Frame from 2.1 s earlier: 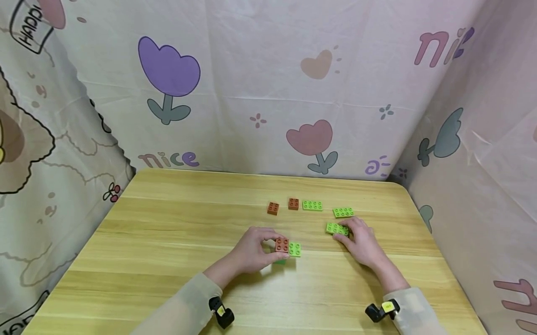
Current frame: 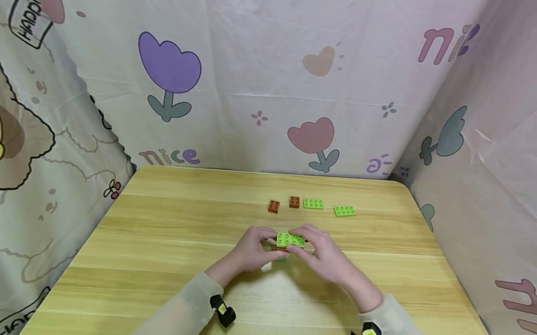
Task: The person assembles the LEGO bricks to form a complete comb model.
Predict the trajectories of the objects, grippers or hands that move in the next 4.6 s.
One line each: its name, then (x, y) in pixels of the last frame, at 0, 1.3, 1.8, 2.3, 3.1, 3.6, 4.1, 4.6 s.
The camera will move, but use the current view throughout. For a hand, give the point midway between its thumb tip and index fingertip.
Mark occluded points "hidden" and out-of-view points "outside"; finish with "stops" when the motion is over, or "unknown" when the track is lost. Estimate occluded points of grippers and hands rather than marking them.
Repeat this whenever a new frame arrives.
right hand: (283, 243) (281, 246) (281, 246) (282, 246) (282, 246) (283, 246) (286, 245) (297, 232)

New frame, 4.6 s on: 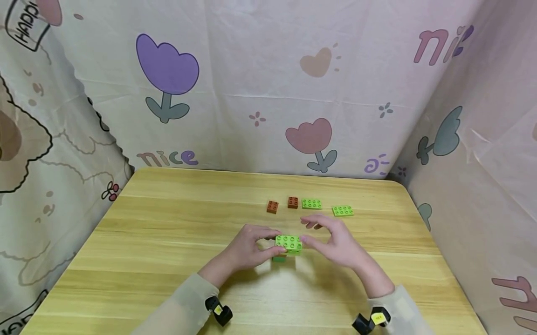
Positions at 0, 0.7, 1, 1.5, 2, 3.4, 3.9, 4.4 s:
brown 2x2 LEGO brick: (293, 202) (293, 202) (293, 202) (293, 202) (294, 203) (295, 206) (291, 212) (289, 220)
right hand: (296, 232) (297, 212) (294, 207) (292, 203) (288, 201) (287, 207) (283, 216) (280, 224)

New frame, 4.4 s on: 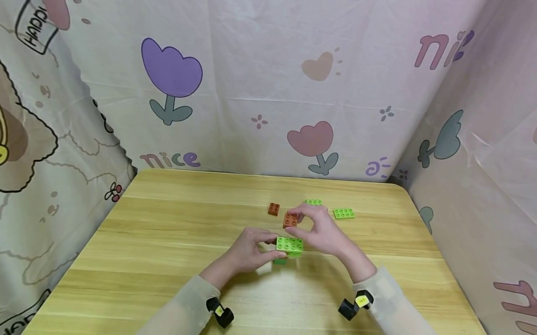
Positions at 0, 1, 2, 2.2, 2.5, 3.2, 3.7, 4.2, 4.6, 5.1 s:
brown 2x2 LEGO brick: (290, 221) (284, 238) stops
right hand: (281, 225) (275, 244) (274, 248) (273, 247) (274, 247) (274, 248) (274, 248) (275, 248) (284, 241) (307, 222)

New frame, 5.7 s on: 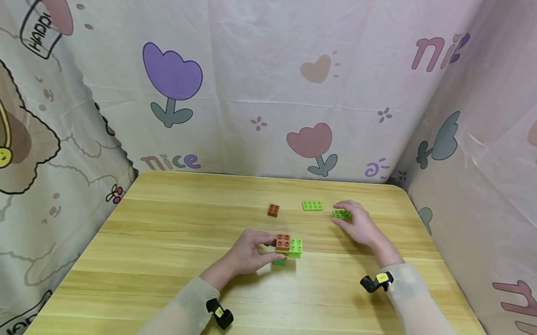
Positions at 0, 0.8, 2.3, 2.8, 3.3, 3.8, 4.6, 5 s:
lime green 2x4 LEGO plate: (342, 214) (344, 215) (340, 212) (334, 213) (323, 215) (310, 223) (291, 239) (290, 239)
right hand: (330, 213) (338, 214) (333, 211) (327, 212) (315, 215) (299, 223) (281, 241) (279, 242)

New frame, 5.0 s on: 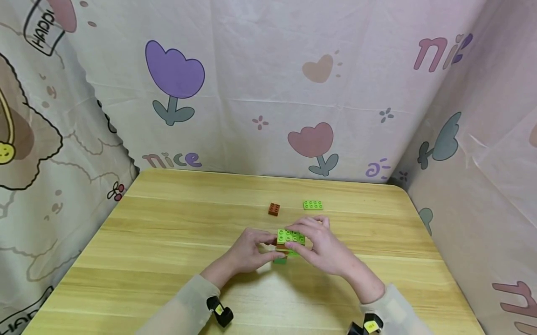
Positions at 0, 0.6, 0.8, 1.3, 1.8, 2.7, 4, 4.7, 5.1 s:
left hand: (281, 253) (281, 253) (281, 253) (281, 244) (280, 239) (280, 240) (266, 212) (266, 207) (270, 208)

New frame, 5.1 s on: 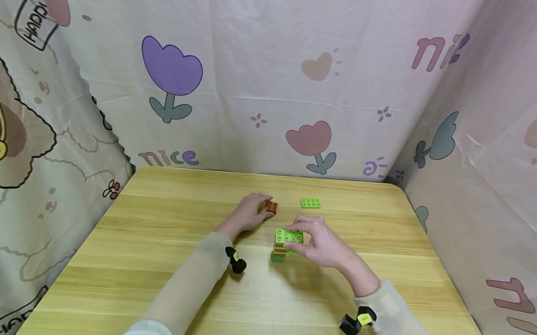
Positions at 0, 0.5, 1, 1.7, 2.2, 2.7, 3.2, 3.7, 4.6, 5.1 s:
brown 2x2 LEGO brick: (272, 207) (271, 206) (277, 210) (283, 230) stops
left hand: (268, 207) (269, 209) (275, 213) (280, 236) (282, 238) stops
right hand: (277, 241) (277, 241) (278, 241) (278, 243) (279, 242) (278, 242) (278, 244) (278, 243) (280, 242) (298, 227)

